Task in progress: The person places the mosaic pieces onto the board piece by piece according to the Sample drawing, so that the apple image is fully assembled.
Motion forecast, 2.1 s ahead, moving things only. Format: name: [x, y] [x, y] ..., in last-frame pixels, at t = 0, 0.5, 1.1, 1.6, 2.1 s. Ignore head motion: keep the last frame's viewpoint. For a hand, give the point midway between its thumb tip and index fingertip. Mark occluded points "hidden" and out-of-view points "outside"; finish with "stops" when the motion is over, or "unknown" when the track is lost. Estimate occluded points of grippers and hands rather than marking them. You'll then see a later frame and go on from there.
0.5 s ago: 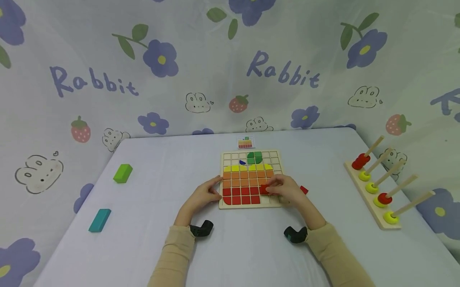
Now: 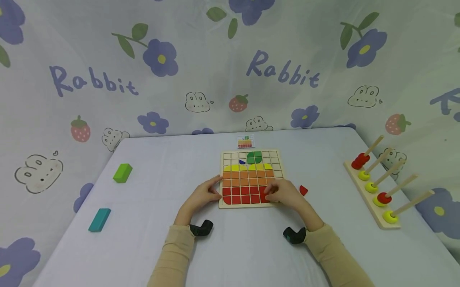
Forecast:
red quarter-round mosaic tile: [303, 191] [303, 191] [303, 191] [303, 190] [290, 184]
right hand: [262, 197] [266, 194] [301, 182] [299, 192] [288, 185]

